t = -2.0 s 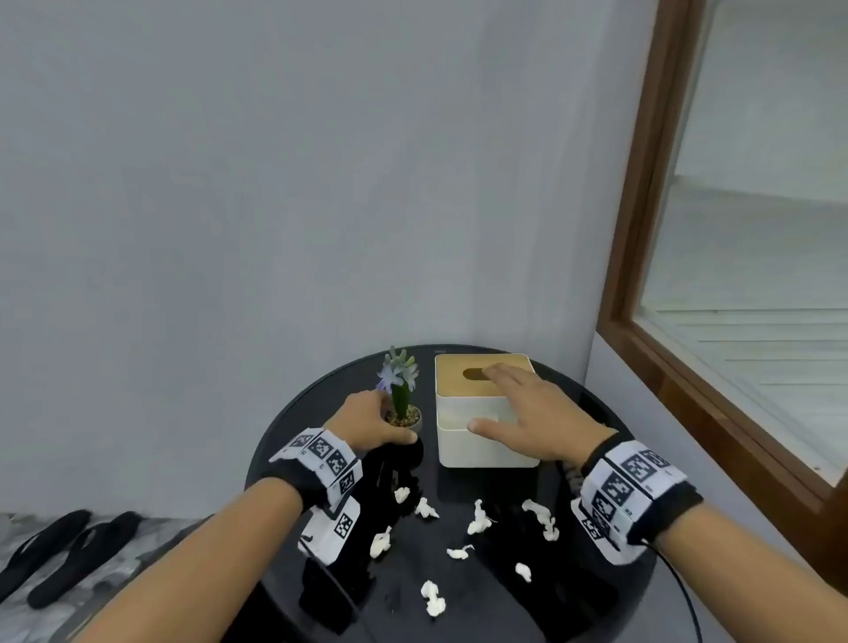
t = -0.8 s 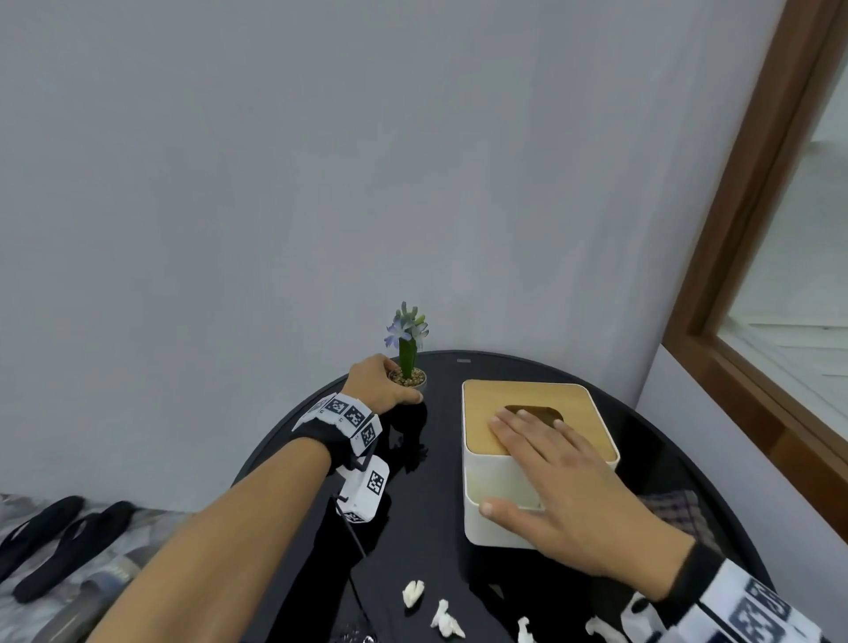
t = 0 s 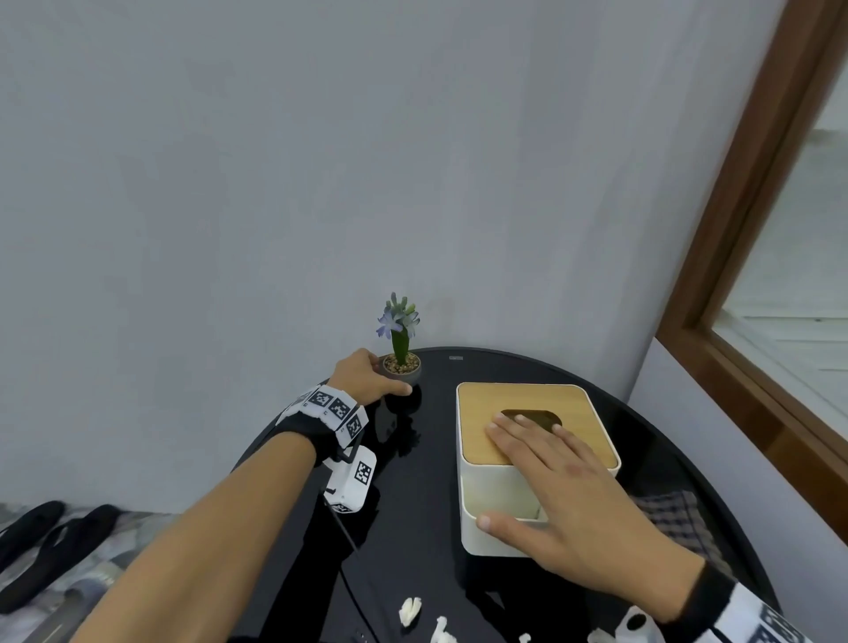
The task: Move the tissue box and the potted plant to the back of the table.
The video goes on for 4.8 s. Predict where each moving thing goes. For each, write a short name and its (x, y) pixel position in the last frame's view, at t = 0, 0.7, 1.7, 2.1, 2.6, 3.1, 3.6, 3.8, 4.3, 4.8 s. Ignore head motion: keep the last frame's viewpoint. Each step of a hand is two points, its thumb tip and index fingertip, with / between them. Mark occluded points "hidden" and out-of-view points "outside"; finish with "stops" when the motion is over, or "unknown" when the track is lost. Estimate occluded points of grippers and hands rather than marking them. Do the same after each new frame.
white tissue box with wooden lid: (533, 461) (531, 470) (518, 413) (500, 380) (491, 369) (491, 364) (491, 362) (492, 363) stops
left hand: (413, 392)/(380, 367) (516, 522)/(482, 440) (497, 461)/(470, 402) (481, 415)/(459, 374) (467, 399)/(451, 357) (466, 394)/(450, 354) (467, 397)/(452, 358) (469, 398)/(453, 361) (468, 452)/(439, 397) outside/(416, 586)
right hand: (484, 515)/(484, 421) (576, 533)/(610, 428) (558, 468)/(578, 419) (529, 416)/(543, 380) (519, 404)/(536, 368) (519, 400)/(530, 366) (522, 399)/(530, 369) (526, 401)/(536, 373) (556, 467)/(567, 412) outside/(616, 555)

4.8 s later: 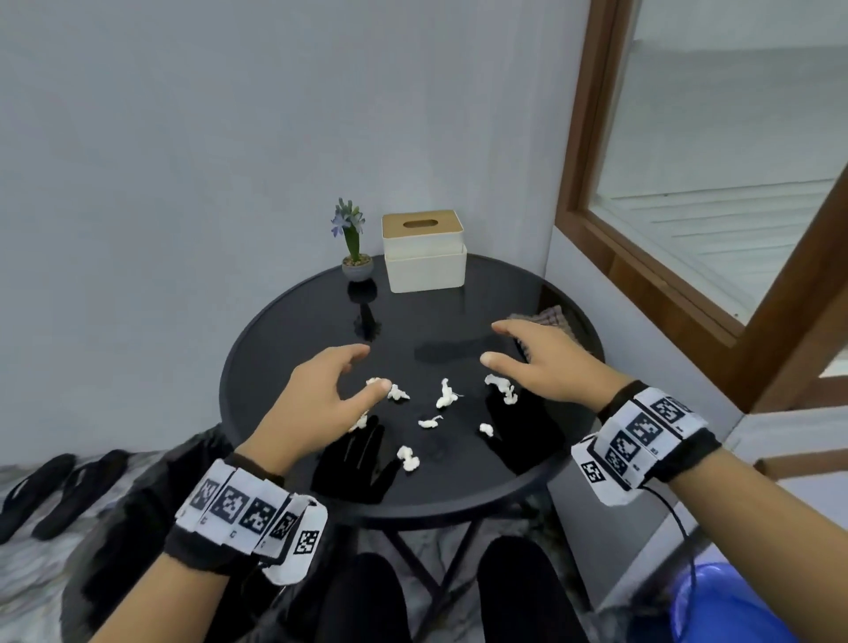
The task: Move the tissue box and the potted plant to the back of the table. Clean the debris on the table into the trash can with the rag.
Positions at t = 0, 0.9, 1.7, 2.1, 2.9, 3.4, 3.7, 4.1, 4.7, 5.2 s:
gray checkered rag: (546, 326) (534, 332) (469, 387) (504, 349) (476, 398) (406, 402) (414, 371) (381, 365) (391, 407) (471, 347)
crumpled white paper scrap: (447, 394) (447, 394) (438, 402) (436, 406) (436, 406) (380, 420) (383, 418) (383, 418) hidden hidden
long crumpled white paper scrap: (502, 387) (502, 387) (502, 387) (502, 387) (462, 417) (425, 421) (401, 423) (401, 423) hidden hidden
thin crumpled white paper scrap: (429, 422) (429, 422) (429, 422) (429, 422) (429, 422) (392, 430) (391, 430) (391, 430) hidden hidden
small crumpled white paper scrap: (486, 430) (486, 430) (486, 430) (486, 430) (471, 434) (434, 437) (410, 439) (410, 439) hidden hidden
crumpled white paper scrap: (408, 459) (408, 459) (408, 459) (408, 459) (408, 459) (389, 460) (378, 463) stops
left hand: (387, 382)/(370, 345) (384, 470)/(340, 419) (382, 472)/(335, 426) (383, 474)/(336, 426) (381, 473)/(336, 426) (379, 471)/(336, 423) (379, 472)/(335, 425) (378, 474)/(336, 424) stops
right hand: (486, 355)/(493, 321) (531, 348)/(533, 329) (474, 400)/(471, 407) (526, 347)/(513, 348) (476, 417)/(475, 391) (404, 417)/(403, 410) (435, 367)/(430, 392) (398, 360)/(401, 373) (409, 396)/(406, 410) (484, 344)/(479, 348)

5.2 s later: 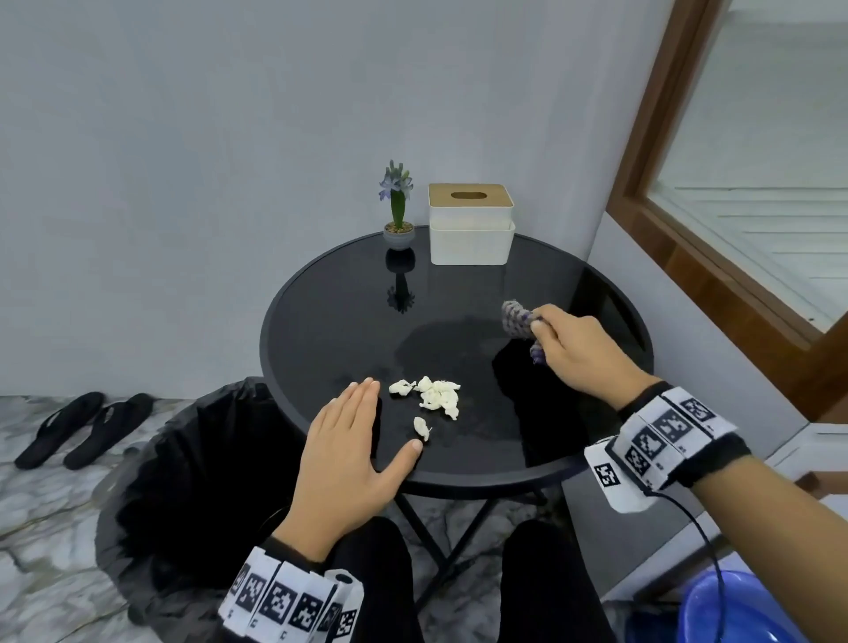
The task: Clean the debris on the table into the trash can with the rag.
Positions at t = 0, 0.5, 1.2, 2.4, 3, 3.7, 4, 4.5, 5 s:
gray checkered rag: (522, 323) (505, 332) (468, 370) (364, 368) (347, 338) (394, 391) (409, 411) (500, 390) (493, 399)
crumpled white paper scrap: (400, 387) (400, 387) (400, 387) (346, 375) (328, 367) stops
left hand: (416, 443)/(377, 384) (414, 443)/(377, 384) (410, 444)/(377, 382) (328, 428)/(305, 379) (308, 418)/(286, 371) (313, 423)/(297, 381) (316, 428)/(298, 385) stops
right hand: (536, 322)/(528, 326) (512, 349)/(509, 346) (472, 381)/(473, 393) (366, 381)/(364, 395) (367, 336)/(361, 351) (392, 407)/(397, 407) (410, 448)/(405, 416) (500, 420)/(507, 388) (487, 423)/(499, 381)

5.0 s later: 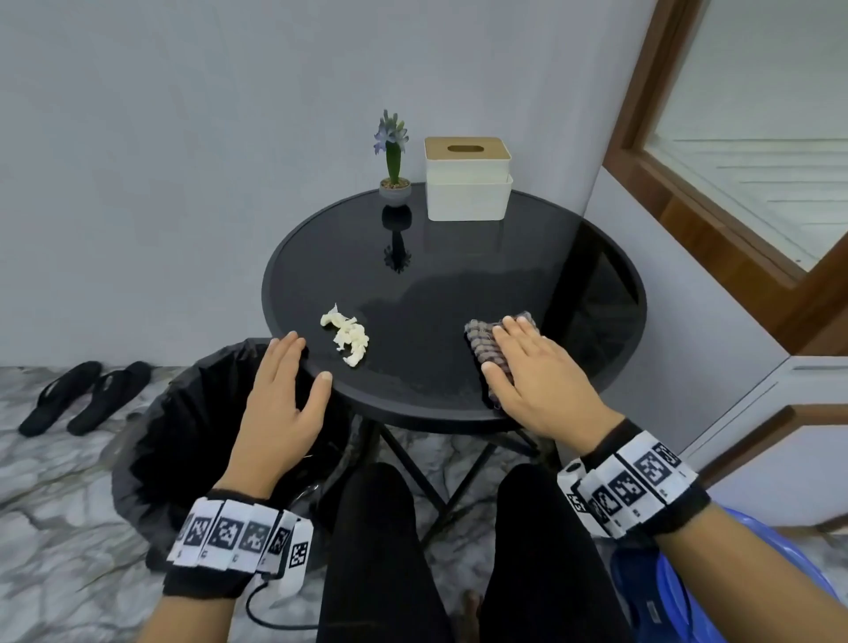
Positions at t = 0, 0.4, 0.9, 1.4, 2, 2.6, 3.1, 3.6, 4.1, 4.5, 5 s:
gray checkered rag: (493, 342) (462, 334) (485, 344) (408, 344) (351, 312) (272, 299) (220, 287) (268, 297) (226, 308) (208, 327) (290, 303)
left hand: (325, 376)/(304, 338) (325, 374)/(302, 338) (326, 374)/(301, 339) (323, 374)/(300, 338) (318, 376)/(290, 336) (238, 379)/(212, 352) (220, 371)/(195, 348) (230, 378)/(207, 353) (227, 388)/(200, 361) stops
right hand: (488, 363)/(498, 327) (441, 356)/(467, 318) (479, 362)/(493, 324) (401, 370)/(416, 335) (347, 341)/(356, 335) (271, 315)/(278, 309) (235, 286)/(227, 290) (280, 290)/(283, 302) (239, 318)/(246, 316) (227, 308)/(231, 323) (300, 312)/(308, 306)

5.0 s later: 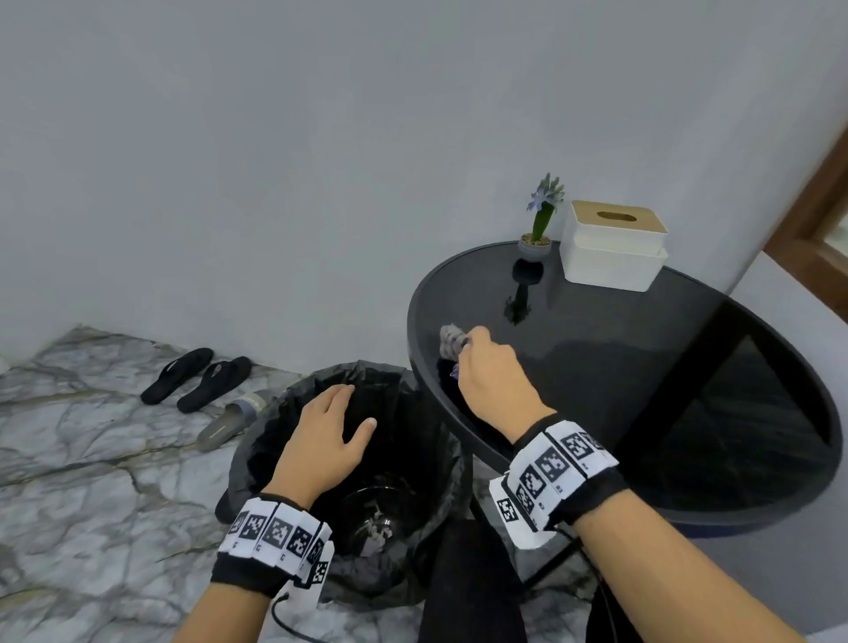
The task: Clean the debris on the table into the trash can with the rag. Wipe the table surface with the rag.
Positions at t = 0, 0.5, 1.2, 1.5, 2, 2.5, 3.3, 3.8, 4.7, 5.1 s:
gray checkered rag: (453, 346) (429, 359) (469, 362) (454, 345) (504, 346) (612, 353) (460, 370) (534, 433) (643, 419) (619, 378)
left hand: (371, 418)/(349, 383) (391, 407)/(371, 370) (417, 367)/(412, 334) (418, 372)/(415, 338) (427, 370)/(418, 337) (427, 369)/(420, 336) (427, 373)/(417, 338) (426, 371)/(418, 338) (534, 379)/(518, 348) (568, 397)/(539, 356)
right hand: (462, 357)/(469, 352) (435, 377)/(435, 371) (461, 388)/(476, 353) (448, 367)/(458, 335) (497, 370)/(513, 340) (601, 374)/(619, 351) (467, 398)/(452, 360) (549, 467)/(521, 418) (637, 453)/(628, 403) (609, 402)/(604, 367)

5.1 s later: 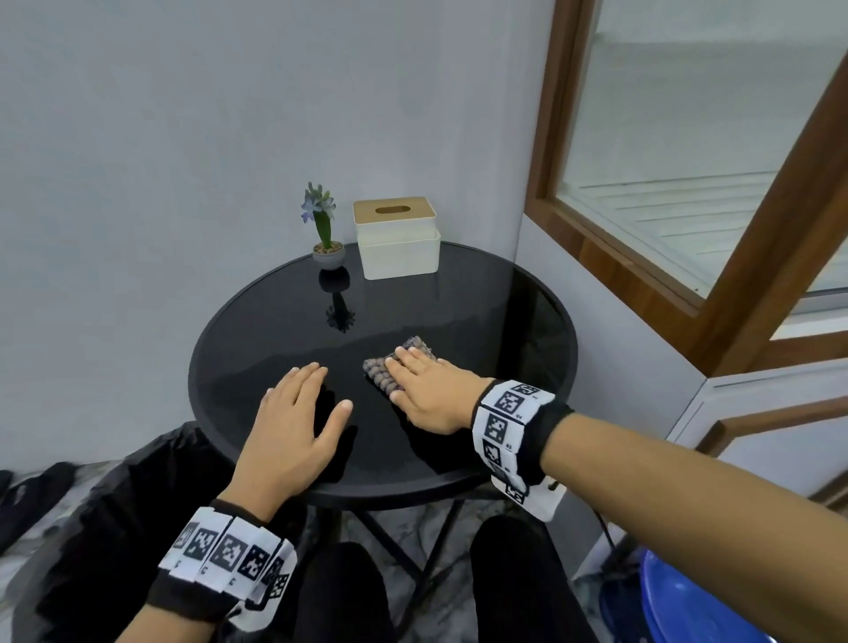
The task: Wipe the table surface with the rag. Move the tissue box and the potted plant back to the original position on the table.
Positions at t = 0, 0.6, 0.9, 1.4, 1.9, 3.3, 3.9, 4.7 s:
gray checkered rag: (394, 367) (493, 328) (512, 341) (450, 404) (505, 345) (513, 331) (526, 341) (526, 341)
left hand: (345, 404)/(325, 369) (347, 407)/(327, 372) (347, 406)/(327, 370) (349, 406)/(328, 372) (350, 408)/(327, 372) (352, 406)/(328, 369) (363, 337)/(335, 294) (382, 258)/(362, 250)
right hand: (395, 392)/(392, 358) (489, 341)/(493, 316) (506, 358)/(510, 333) (461, 436)/(445, 394) (497, 362)/(502, 331) (507, 340)/(509, 317) (480, 314)/(490, 276) (425, 249)/(441, 244)

